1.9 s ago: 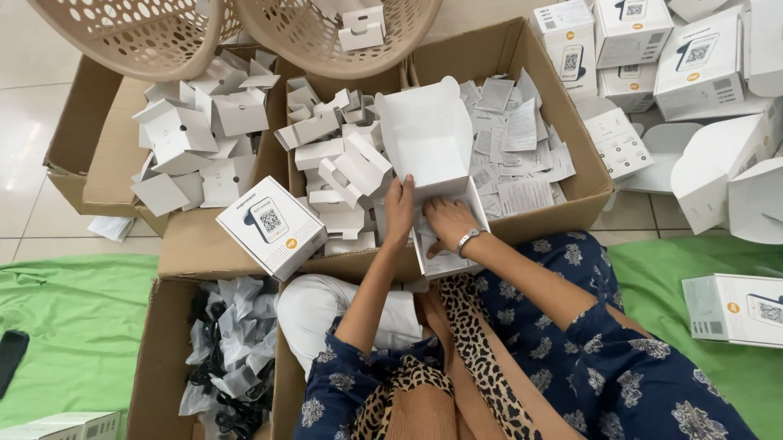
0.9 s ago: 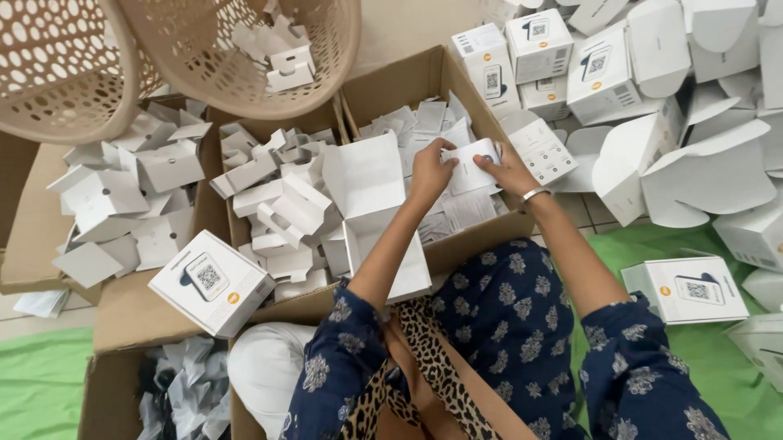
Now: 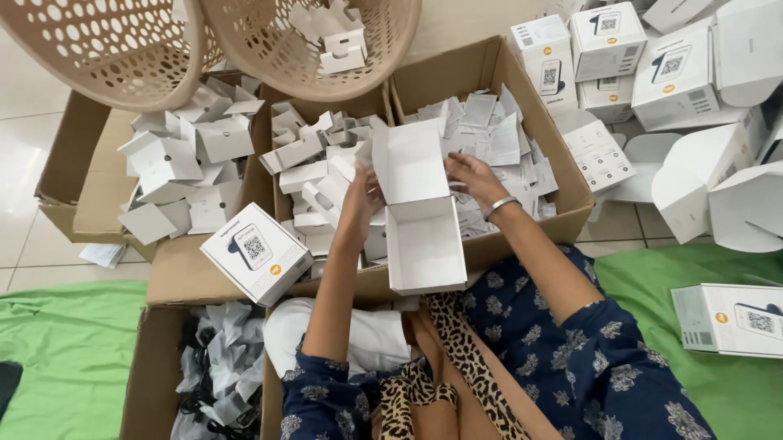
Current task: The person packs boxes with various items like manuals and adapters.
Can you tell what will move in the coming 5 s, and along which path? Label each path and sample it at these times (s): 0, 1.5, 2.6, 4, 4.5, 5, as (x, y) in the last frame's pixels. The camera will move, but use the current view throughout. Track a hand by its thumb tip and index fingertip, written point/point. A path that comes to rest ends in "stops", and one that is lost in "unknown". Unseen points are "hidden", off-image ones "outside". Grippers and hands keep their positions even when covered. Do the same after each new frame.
white product box: (420, 218) (583, 220) hidden hidden hidden hidden
white product box: (256, 253) (256, 253) (256, 253) (404, 219) (426, 226) (388, 241)
left hand: (359, 163)/(376, 169) (551, 173)/(531, 158) (502, 157)/(495, 139) (357, 205)/(352, 201) (396, 242)/(394, 240) (347, 240)/(354, 234)
right hand: (450, 159)/(444, 161) (620, 224)/(628, 178) (498, 175)/(513, 144) (451, 209)/(449, 179) (451, 198)/(447, 187) (419, 197)/(416, 178)

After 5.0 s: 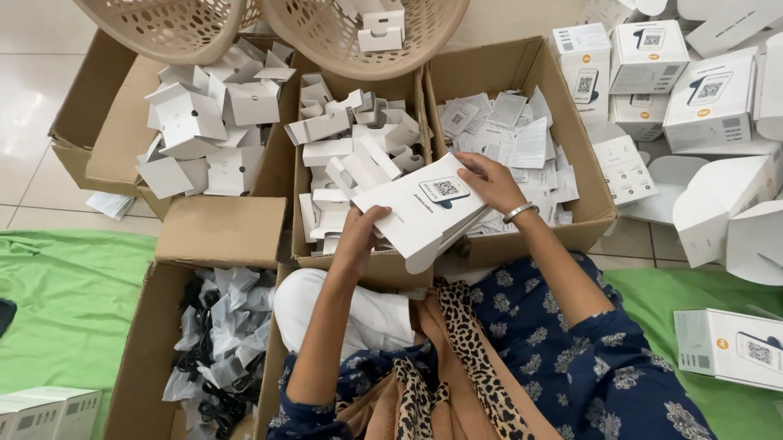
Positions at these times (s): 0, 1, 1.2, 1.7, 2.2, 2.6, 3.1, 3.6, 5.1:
white product box: (428, 213) (454, 190) (449, 196) (450, 206) (415, 215) stops
white cardboard tray insert: hidden (452, 195) (452, 195) (437, 188) (422, 161) (322, 158) (168, 76) hidden hidden
left hand: (386, 208)/(390, 204) (439, 226)/(450, 190) (448, 211)/(440, 169) (409, 212)/(407, 181) (402, 173)/(389, 153) (313, 173)/(303, 164) (168, 95)/(155, 108) (283, 81)/(276, 68) (418, 185)/(415, 163)
right hand: (460, 174)/(456, 156) (530, 93)/(545, 94) (478, 152)/(499, 127) (444, 221)/(444, 164) (423, 195)/(430, 130) (349, 199)/(342, 134) (222, 101)/(181, 66) (316, 114)/(311, 90) (420, 168)/(418, 168)

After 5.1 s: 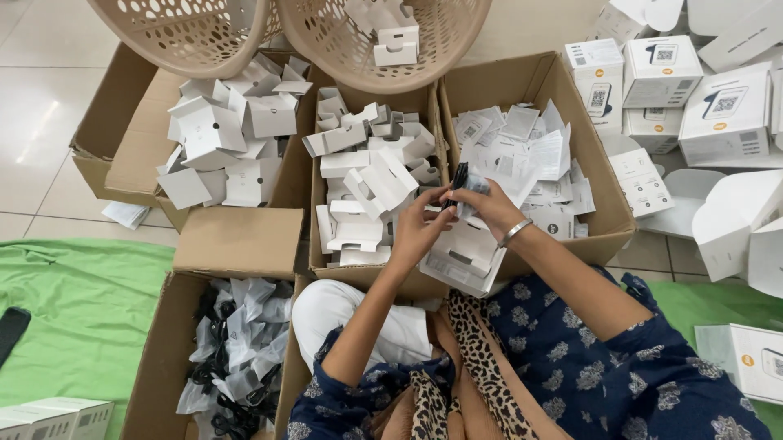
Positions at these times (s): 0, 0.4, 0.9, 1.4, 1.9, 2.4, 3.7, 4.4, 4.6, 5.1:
white product box: (467, 248) (467, 248) (467, 248) (467, 248) (474, 237) (452, 251) (454, 224) (463, 231) (460, 229) (458, 226)
black cable in plastic sleeve: (465, 189) (388, 210) (258, 297) (214, 333) stops
white folded cardboard insert: (462, 253) (462, 253) (462, 253) (462, 253) (467, 232) (445, 194) hidden hidden hidden hidden
folded paper manual: hidden hidden hidden hidden hidden (441, 253) (439, 251) (433, 267) (442, 254) (543, 140)
left hand: (454, 211)/(449, 188) (384, 226)/(379, 208) (248, 302)/(250, 288) (328, 237)/(324, 227) (457, 224)/(455, 199) (431, 203)/(413, 174) (430, 195)/(433, 187) (432, 203)/(435, 195) (429, 203)/(430, 197) (414, 194)/(418, 182)
right hand: (455, 192)/(451, 192) (382, 213)/(380, 211) (262, 272)/(260, 283) (353, 232)/(343, 228) (479, 236)/(475, 214) (455, 188)/(460, 165) (438, 259)/(447, 211) (435, 275)/(431, 256) (440, 265)/(440, 249) (519, 172)/(549, 149)

